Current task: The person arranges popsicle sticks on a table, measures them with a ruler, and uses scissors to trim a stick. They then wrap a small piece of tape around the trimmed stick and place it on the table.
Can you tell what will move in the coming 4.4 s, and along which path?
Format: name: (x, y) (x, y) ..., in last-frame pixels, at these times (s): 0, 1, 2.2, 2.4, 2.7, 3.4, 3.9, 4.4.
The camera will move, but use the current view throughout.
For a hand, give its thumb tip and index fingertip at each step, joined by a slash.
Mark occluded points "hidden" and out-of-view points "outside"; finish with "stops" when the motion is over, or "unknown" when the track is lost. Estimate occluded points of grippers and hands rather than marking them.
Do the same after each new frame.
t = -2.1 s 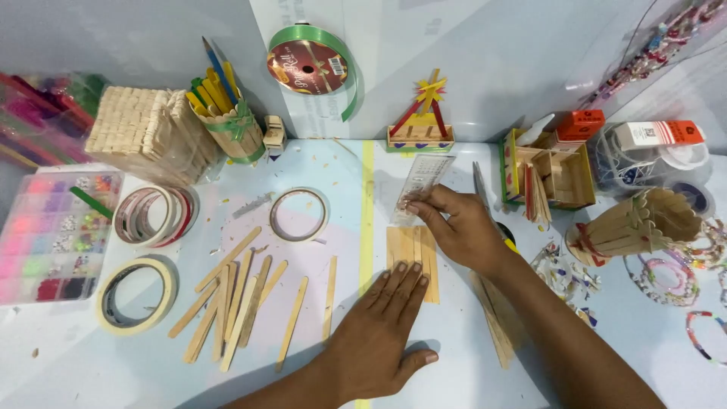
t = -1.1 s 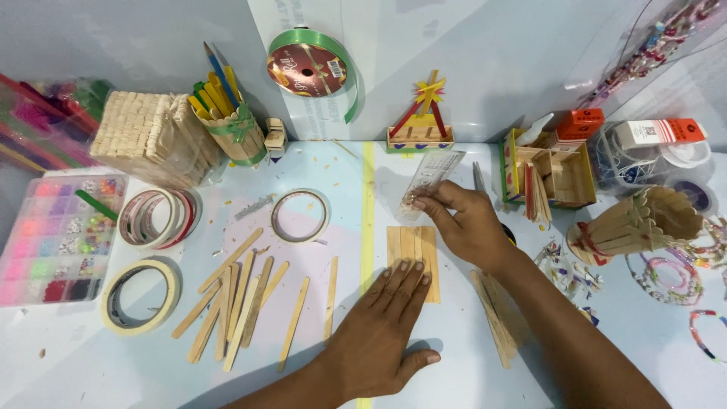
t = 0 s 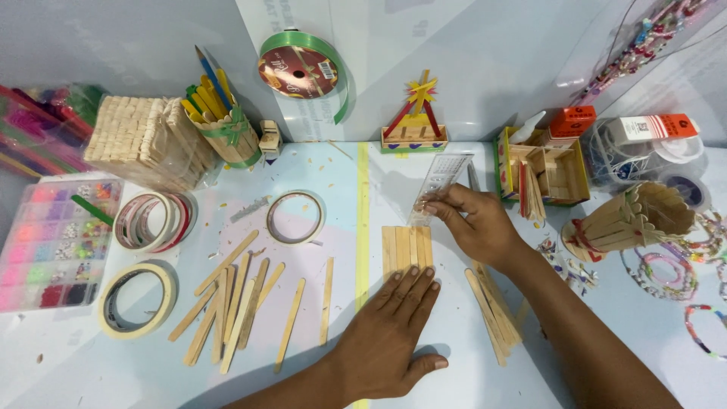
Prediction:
clear plastic ruler: (440, 186) (511, 200) (478, 228) (478, 227) (480, 225) (465, 335) (391, 391) (400, 399)
thin wooden popsicle stick: (290, 325) (290, 325) (290, 325) (290, 325) (290, 325) (290, 325) (277, 292) (253, 304)
left hand: (449, 361)/(436, 286) (393, 311)/(378, 251) (427, 337)/(412, 267) (427, 337)/(412, 267) (428, 337)/(414, 267) (292, 288)/(291, 273) (268, 300)/(275, 304) (318, 301)/(314, 312)
right hand: (432, 209)/(425, 204) (476, 219)/(495, 223) (450, 247)/(465, 245) (450, 246)/(465, 246) (449, 245)/(464, 245) (472, 325)/(474, 319) (404, 387)/(409, 378) (409, 344)/(410, 334)

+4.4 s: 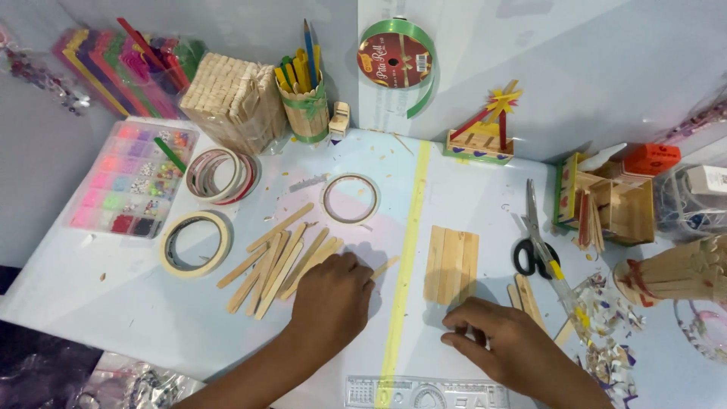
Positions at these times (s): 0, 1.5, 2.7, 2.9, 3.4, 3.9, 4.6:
popsicle stick with white tape: (375, 274) (369, 270) (477, 286) (477, 280) (470, 276) (448, 274) (460, 287)
left hand: (364, 282)/(358, 291) (342, 275)/(351, 278) (439, 299)/(437, 310) (437, 286)/(442, 280) (432, 278)/(440, 268) (440, 264)/(443, 265) (447, 250)/(455, 264)
right hand: (448, 341)/(450, 332) (495, 296)/(494, 287) (502, 280)/(494, 275) (507, 282)/(498, 277) (501, 285)/(496, 277) (479, 297)/(469, 287) (475, 309)/(459, 305)

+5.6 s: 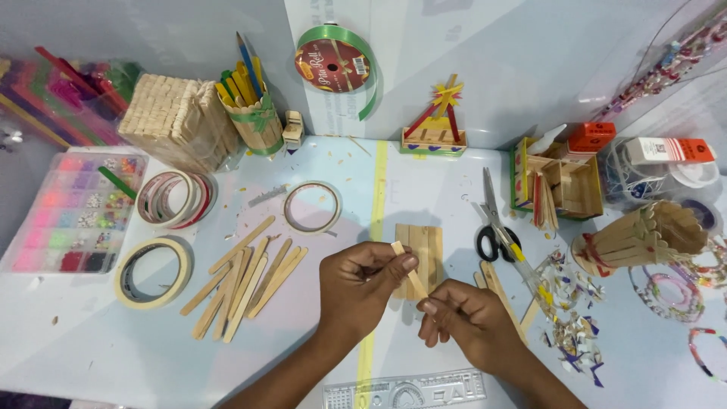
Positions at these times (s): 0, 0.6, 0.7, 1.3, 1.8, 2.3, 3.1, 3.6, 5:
popsicle stick with white tape: (412, 276) (396, 263) (387, 257) (379, 262) (371, 263) (382, 270) (392, 283) (397, 261) (375, 235)
clear and yellow craft knife: (530, 276) (530, 276) (530, 276) (530, 276) (523, 260) (517, 246) (517, 241) (466, 278) hidden
left hand: (413, 259)/(407, 264) (385, 239)/(387, 236) (375, 233)/(375, 229) (371, 236)/(373, 234) (369, 235)/(367, 228) (384, 244)/(383, 236) (398, 262)/(398, 251) (399, 262)/(402, 257) (372, 241)/(381, 234)
right hand: (428, 305)/(426, 321) (443, 286)/(424, 292) (448, 282)/(432, 283) (441, 289)/(432, 283) (478, 263)/(475, 251) (511, 248)/(513, 227) (507, 249)/(505, 216) (452, 279)/(436, 242) (489, 246)/(513, 220)

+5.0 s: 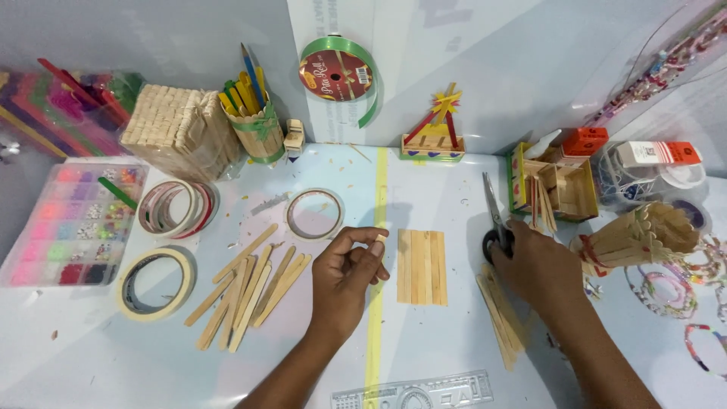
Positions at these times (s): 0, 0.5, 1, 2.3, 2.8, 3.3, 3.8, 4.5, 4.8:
popsicle stick with white tape: (381, 241) (383, 245) (391, 252) (406, 269) (407, 269) (407, 269) (407, 270) (280, 244) (264, 236)
black-handled scissors: (498, 222) (495, 219) (535, 189) (437, 283) (436, 283) (435, 282) (436, 278) (388, 287) (334, 258)
left hand: (378, 247)/(386, 239) (382, 249)/(388, 242) (390, 254)/(396, 246) (409, 275)/(409, 269) (408, 276)/(409, 272) (408, 275)/(408, 271) (408, 277)/(407, 273) (248, 217)/(242, 201) (248, 215)/(238, 203)
right hand: (490, 249)/(512, 223) (486, 242)/(504, 241) (527, 213)/(525, 201) (456, 314)/(438, 292) (457, 315)/(436, 290) (456, 318)/(436, 287) (459, 311)/(437, 284) (416, 323)/(401, 289) (356, 287)/(359, 263)

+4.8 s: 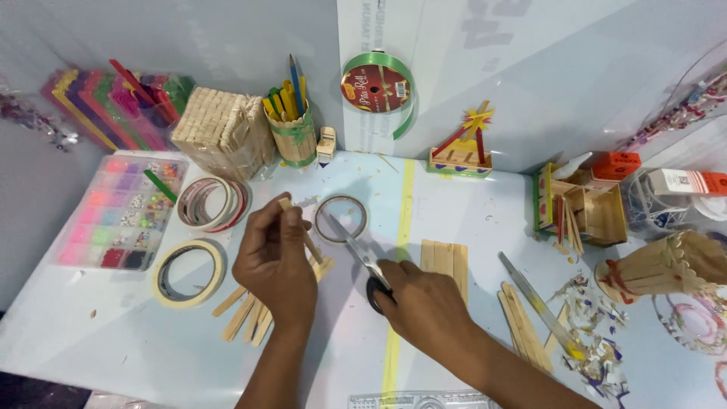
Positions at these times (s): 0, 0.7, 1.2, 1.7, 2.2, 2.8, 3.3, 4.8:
popsicle stick with white tape: (304, 234) (345, 246) (390, 274) (416, 267) (438, 288) (445, 289) stops
black-handled scissors: (366, 260) (355, 234) stops
clear and yellow craft knife: (541, 307) (541, 307) (552, 304) (548, 268) (479, 294) (473, 292) stops
left hand: (292, 213)/(283, 201) (345, 224)/(345, 216) (395, 251)/(392, 242) (416, 267)/(416, 260) (430, 281)/(439, 283) (434, 283)/(442, 285) stops
right hand: (381, 292)/(385, 269) (379, 257)/(380, 245) (518, 276)/(520, 273) (522, 259)/(521, 253) (471, 302)/(459, 281) (466, 305)/(456, 284) (462, 303)/(454, 284) (460, 307)/(455, 289)

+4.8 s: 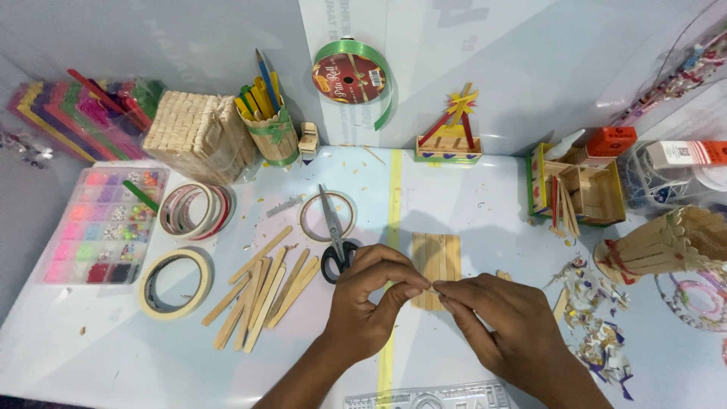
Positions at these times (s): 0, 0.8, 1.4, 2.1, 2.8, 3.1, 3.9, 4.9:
popsicle stick with white tape: (429, 287) (426, 286) (417, 280) (405, 267) (401, 264) (395, 254) (405, 261) (400, 261)
left hand: (418, 283)/(426, 283) (420, 285)/(422, 281) (405, 263)/(410, 273) (403, 269)/(400, 264) (396, 261)/(391, 258) (393, 258)/(388, 255) (409, 269)/(386, 277) (412, 274)/(422, 260)
right hand: (445, 304)/(439, 286) (446, 303)/(433, 283) (450, 303)/(436, 288) (435, 309)/(423, 298) (436, 309)/(421, 288) (447, 304)/(431, 286) (439, 293)/(440, 294) (422, 300)/(437, 295)

